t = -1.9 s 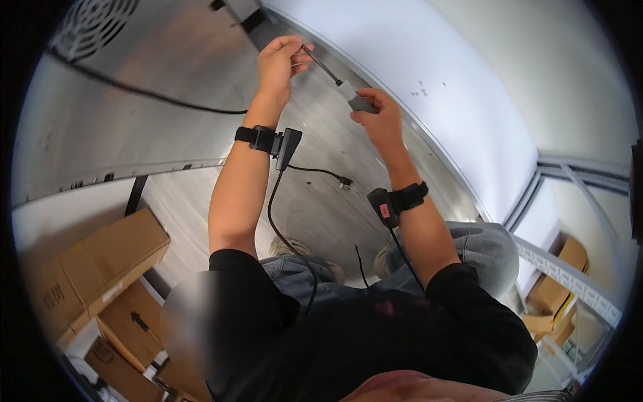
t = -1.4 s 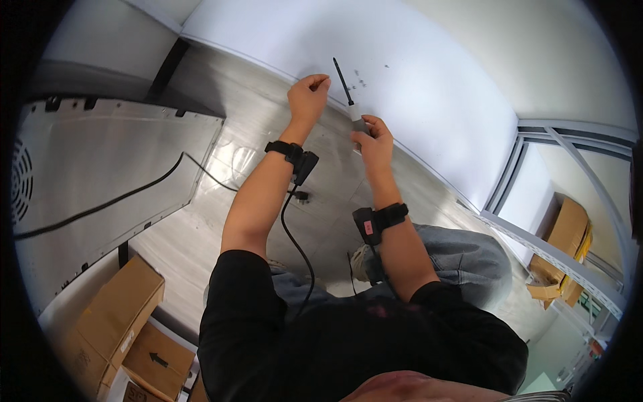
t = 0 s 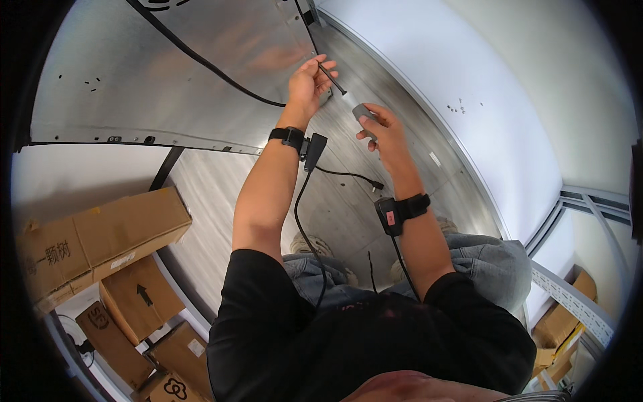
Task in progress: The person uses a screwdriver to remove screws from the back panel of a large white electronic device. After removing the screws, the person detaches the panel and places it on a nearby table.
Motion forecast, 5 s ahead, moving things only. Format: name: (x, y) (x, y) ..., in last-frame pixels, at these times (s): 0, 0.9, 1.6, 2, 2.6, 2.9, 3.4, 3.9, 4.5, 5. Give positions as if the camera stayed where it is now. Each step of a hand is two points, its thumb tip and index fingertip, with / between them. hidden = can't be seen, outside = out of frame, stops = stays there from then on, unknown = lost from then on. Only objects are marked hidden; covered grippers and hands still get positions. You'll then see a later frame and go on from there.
left hand: (313, 62)/(325, 57) (312, 59)/(321, 53) (312, 58)/(321, 56) (319, 56)/(321, 57) (321, 55)/(322, 59) (319, 56)/(320, 58) (319, 57)/(322, 60) (322, 56)/(323, 61) (324, 57)/(324, 62) (328, 55)/(325, 60)
right hand: (363, 117)/(366, 110) (370, 103)/(366, 112) (374, 101)/(365, 107) (357, 111)/(367, 101) (358, 111)/(372, 94) (368, 110)/(355, 106) (362, 110)/(351, 104) (353, 114)/(359, 102) (346, 117)/(349, 110) (352, 120)/(362, 99)

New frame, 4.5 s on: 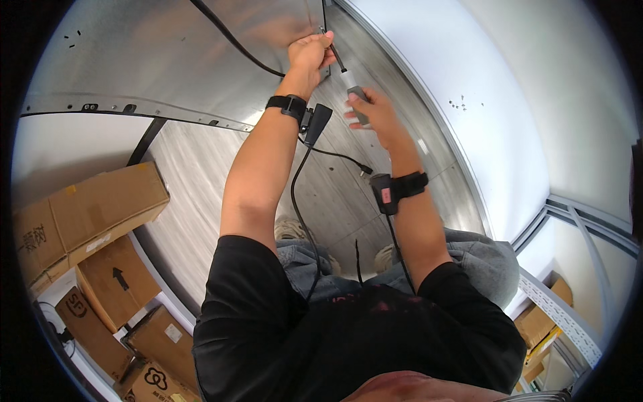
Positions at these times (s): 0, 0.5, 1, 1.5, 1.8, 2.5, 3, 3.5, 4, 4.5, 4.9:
gray and white handled screwdriver: (350, 81) (357, 78) (364, 72) (364, 73) (360, 79) (361, 80) (360, 80) (361, 84) (426, 113) (451, 123) (448, 115)
left hand: (332, 35)/(330, 39) (336, 33)/(332, 38) (332, 31)/(333, 35) (334, 30)/(335, 34) (332, 30)/(333, 35) (332, 32)/(334, 32) (325, 28)/(333, 30) (326, 33)/(337, 33) (407, 61)/(407, 62) (441, 100)/(444, 96) (439, 96)/(442, 90)
right hand: (349, 99)/(351, 92) (353, 103)/(366, 83) (366, 93)/(374, 79) (368, 93)/(374, 80) (372, 87)/(361, 88) (368, 91)/(366, 84) (355, 102)/(367, 85) (366, 99)/(369, 89) (427, 126)/(426, 118) (450, 136)/(450, 129) (449, 129)/(448, 121)

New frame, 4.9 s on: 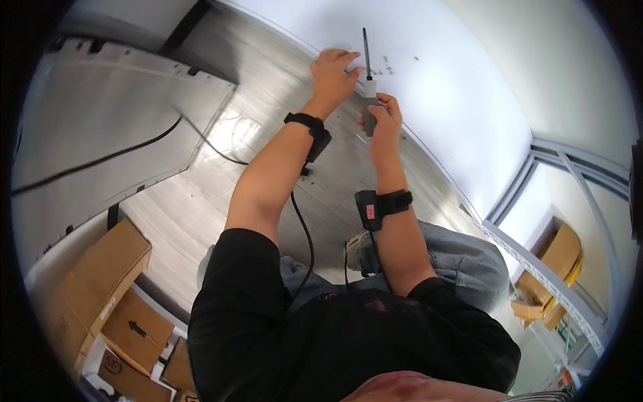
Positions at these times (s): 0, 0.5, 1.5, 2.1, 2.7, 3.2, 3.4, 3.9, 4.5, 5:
gray and white handled screwdriver: (370, 89) (213, 133) (177, 204) stops
left hand: (357, 68)/(360, 59) (212, 119)/(222, 109) (140, 180)/(145, 167) (139, 179)/(143, 169) (141, 172)/(145, 170) stops
right hand: (374, 106)/(374, 95) (232, 150)/(219, 133) (185, 212)/(183, 210) (182, 209)/(179, 215) (184, 219)/(182, 211) (189, 221)/(186, 205) (188, 229)/(184, 215) (190, 233)/(185, 214) (192, 236)/(187, 217) (196, 235)/(193, 220)

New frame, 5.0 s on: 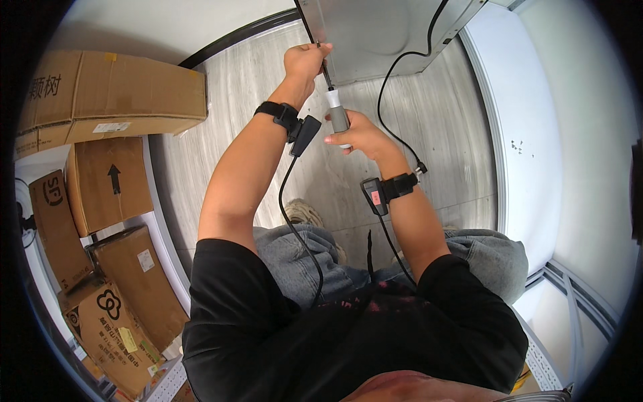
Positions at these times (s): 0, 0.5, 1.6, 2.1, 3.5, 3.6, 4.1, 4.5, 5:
gray and white handled screwdriver: (334, 99) (335, 99) (335, 101) (359, 111) (474, 144) (471, 139) (362, 90) (333, 74) (340, 76)
left hand: (330, 47)/(328, 49) (327, 47)/(327, 49) (322, 44)/(328, 51) (347, 53)/(351, 62) (494, 118)/(492, 119) (491, 114)/(489, 116) (340, 29)/(356, 28) (307, 17)/(326, 13) (315, 19)/(329, 13)
right hand: (328, 139)/(328, 125) (331, 137)/(329, 124) (328, 139)/(333, 126) (355, 143)/(358, 131) (454, 155)/(459, 151) (450, 151)/(456, 146) (370, 127)/(363, 112) (352, 109)/(337, 105) (363, 108)/(338, 102)

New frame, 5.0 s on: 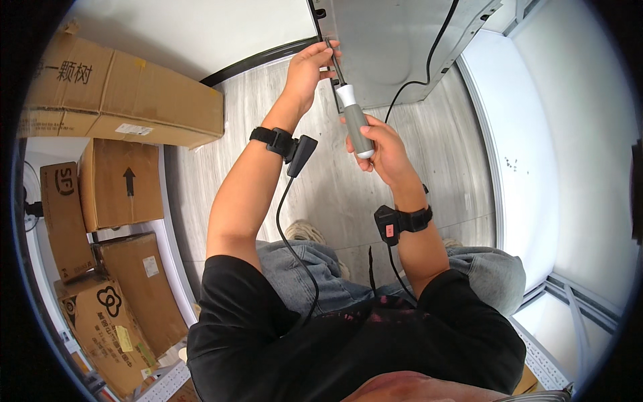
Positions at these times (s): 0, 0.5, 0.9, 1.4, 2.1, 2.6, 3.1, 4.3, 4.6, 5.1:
gray and white handled screwdriver: (348, 99) (351, 97) (343, 99) (339, 98) (334, 101) (337, 101) (338, 102) (336, 103) (338, 105) (412, 122)
left hand: (328, 50)/(339, 44) (329, 46)/(338, 43) (334, 43)/(337, 44) (333, 43)/(334, 45) (332, 42)/(331, 50) (332, 41)/(331, 49) (332, 43)/(330, 50) (327, 43)/(331, 46) (325, 37)/(333, 47) (399, 52)/(399, 57)
right hand: (366, 126)/(345, 122) (376, 118)/(346, 118) (345, 129)/(344, 120) (333, 139)/(337, 120) (340, 136)/(333, 121) (345, 138)/(335, 120) (348, 138)/(338, 118) (347, 137)/(339, 118) (348, 139)/(341, 119) (423, 151)/(416, 132)

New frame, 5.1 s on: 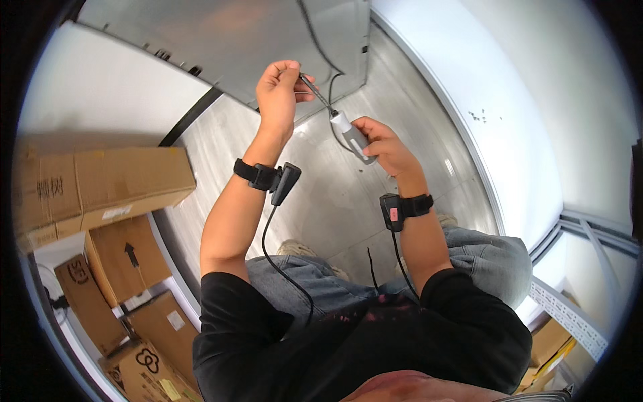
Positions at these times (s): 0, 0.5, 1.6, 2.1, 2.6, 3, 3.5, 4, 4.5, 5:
gray and white handled screwdriver: (341, 123) (450, 128) (385, 86) (318, 88) (244, 113) (241, 112) (239, 116) (228, 122) (227, 126) (230, 129)
left hand: (296, 62)/(301, 66) (434, 65)/(434, 66) (361, 58)/(373, 62) (250, 51)/(276, 51) (207, 66)/(230, 54) (204, 63)/(225, 51) (207, 59)/(226, 55) (207, 60)/(224, 59) (207, 63)/(223, 63) (210, 62)/(222, 56)
right hand: (361, 147)/(349, 130) (451, 140)/(449, 137) (393, 110)/(385, 96) (321, 126)/(310, 105) (251, 129)/(237, 137) (249, 128)/(232, 136) (227, 148)/(242, 132) (220, 167)/(234, 123) (222, 168)/(226, 141) (229, 176)/(231, 149)

